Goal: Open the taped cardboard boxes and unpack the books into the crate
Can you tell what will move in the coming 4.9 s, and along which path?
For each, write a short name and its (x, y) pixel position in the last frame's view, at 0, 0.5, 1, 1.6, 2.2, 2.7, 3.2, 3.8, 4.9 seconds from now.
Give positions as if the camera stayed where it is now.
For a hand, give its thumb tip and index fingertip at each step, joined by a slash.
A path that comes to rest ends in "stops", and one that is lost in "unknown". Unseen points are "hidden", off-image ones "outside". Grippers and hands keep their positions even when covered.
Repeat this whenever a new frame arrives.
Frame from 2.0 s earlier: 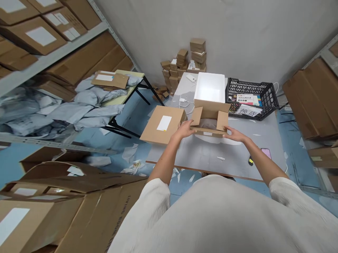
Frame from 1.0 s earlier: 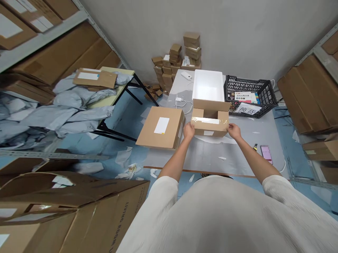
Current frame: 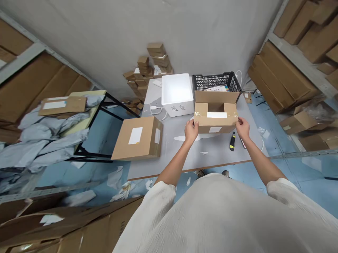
open cardboard box: (215, 115) (250, 114) (280, 126) (247, 168) stops
taped cardboard box with white labels: (138, 138) (138, 138) (138, 138) (138, 138) (138, 138) (138, 138) (144, 138) (149, 136) (195, 129)
left hand: (196, 122)/(197, 121) (235, 120)/(237, 119) (264, 124)/(267, 121) (258, 126)/(262, 119) (218, 130)/(219, 122) (181, 135)/(181, 128) (139, 149)/(140, 142) (132, 152)/(122, 147) (184, 140)/(178, 136)
right hand: (236, 122)/(236, 118) (277, 129)/(277, 125) (309, 146)/(312, 143) (290, 143)/(289, 139) (240, 132)/(237, 130) (202, 132)/(200, 131) (165, 143)/(162, 143) (153, 149)/(152, 143) (203, 140)/(203, 136)

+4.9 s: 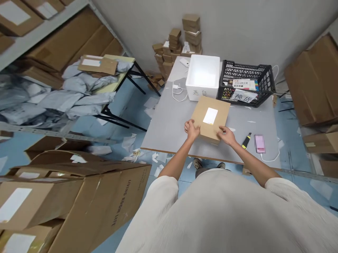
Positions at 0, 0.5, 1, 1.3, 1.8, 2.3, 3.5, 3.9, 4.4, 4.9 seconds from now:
taped cardboard box with white labels: (210, 119) (217, 123) (217, 125) (216, 125) (213, 127) (211, 128) (216, 120) (216, 122) (217, 122) (217, 117)
left hand: (198, 127)/(194, 121) (209, 134)/(207, 125) (218, 140)/(214, 131) (217, 140)/(213, 131) (210, 134)/(205, 124) (204, 129)/(204, 119) (196, 113)/(195, 115) (197, 116)/(194, 107) (203, 115)/(200, 108) (199, 108)/(194, 103)
right hand: (217, 132)/(218, 128) (227, 136)/(228, 129) (226, 124)/(228, 118) (224, 121)/(228, 116) (230, 122)/(231, 121) (231, 136)/(230, 135) (240, 120)/(239, 122) (237, 118)/(239, 117) (234, 119)/(237, 114) (235, 120)/(244, 110)

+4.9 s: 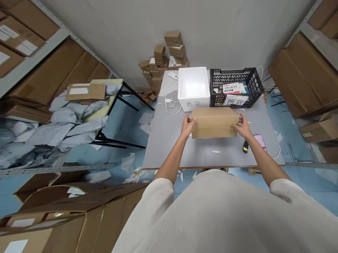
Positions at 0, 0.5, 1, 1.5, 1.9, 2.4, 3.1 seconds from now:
taped cardboard box with white labels: (214, 123) (213, 129) (213, 130) (213, 132) (214, 127) (216, 125) (216, 128)
left hand: (195, 119)/(189, 114) (194, 133)/(193, 135) (196, 127)/(193, 126) (198, 123)/(192, 118) (196, 118)/(190, 112) (193, 122)/(192, 124) (217, 131)/(220, 126)
right hand: (232, 124)/(239, 113) (231, 132)/(235, 129) (229, 131)/(232, 125) (228, 124)/(232, 119) (232, 117)/(236, 113) (239, 120)/(238, 119) (242, 124)/(235, 125)

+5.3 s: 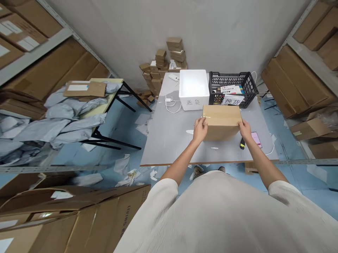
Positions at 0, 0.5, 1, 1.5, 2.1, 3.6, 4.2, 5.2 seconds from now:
taped cardboard box with white labels: (222, 122) (206, 118) (194, 120) (187, 122) (210, 124) stops
black and yellow utility knife: (243, 143) (243, 143) (243, 143) (243, 143) (243, 143) (242, 139) (248, 120) (199, 121)
left hand: (206, 123)/(207, 118) (223, 123)/(217, 113) (185, 118)/(182, 111) (166, 124)/(163, 118) (192, 131)/(189, 125) (211, 128)/(207, 122) (208, 129)/(208, 125) (199, 132)/(199, 127)
right hand: (239, 121)/(235, 121) (230, 115)/(222, 114) (210, 126)/(213, 120) (204, 127)/(209, 119) (226, 127)/(228, 118) (238, 142)/(241, 142) (245, 121)/(244, 122) (204, 123)/(203, 122)

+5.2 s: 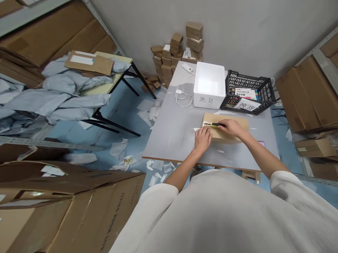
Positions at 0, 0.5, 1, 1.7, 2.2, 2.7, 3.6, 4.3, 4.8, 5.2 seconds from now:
black and yellow utility knife: (215, 124) (214, 123) (214, 123) (222, 124) (230, 125) (252, 127) (255, 127) (243, 124) (245, 125) (254, 127)
left hand: (211, 134)/(211, 128) (210, 134)/(211, 128) (210, 133)/(211, 127) (209, 133)/(211, 127) (208, 133)/(210, 126) (207, 132)/(209, 124) (231, 137)/(230, 128) (230, 140)/(230, 128) stops
right hand: (218, 126)/(217, 124) (218, 124)/(217, 124) (217, 124)/(217, 124) (225, 125)/(225, 125) (232, 126)/(231, 126) (253, 128)/(251, 127) (255, 129)/(252, 129) (245, 125)/(242, 125) (247, 126)/(244, 126) (252, 131)/(254, 131)

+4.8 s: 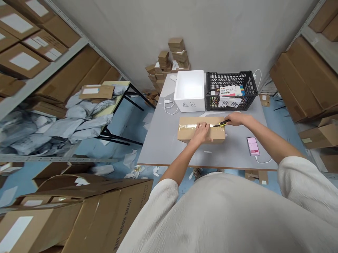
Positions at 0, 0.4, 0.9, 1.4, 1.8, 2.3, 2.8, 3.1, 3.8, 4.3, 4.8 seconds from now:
black and yellow utility knife: (223, 123) (232, 124) (236, 136) (239, 127) (232, 129) (232, 129) (231, 129) (232, 128) (232, 120) (207, 117) (213, 124)
left hand: (211, 142)/(210, 129) (211, 141)/(210, 129) (211, 140)/(210, 128) (211, 126)/(213, 119) (212, 129)/(213, 116) (213, 127)/(213, 116) (213, 123)/(212, 117) (213, 124)/(212, 118) (210, 129)/(210, 121) (198, 136)/(200, 131) (195, 130)/(195, 128)
right hand: (227, 124)/(226, 124) (233, 128)/(237, 128) (234, 135)/(238, 138) (238, 127)/(240, 132) (234, 133)/(231, 128) (234, 133)/(230, 127) (234, 133)/(230, 127) (234, 131)/(230, 126) (233, 124)/(232, 120) (209, 121)/(209, 118) (214, 127)/(215, 125)

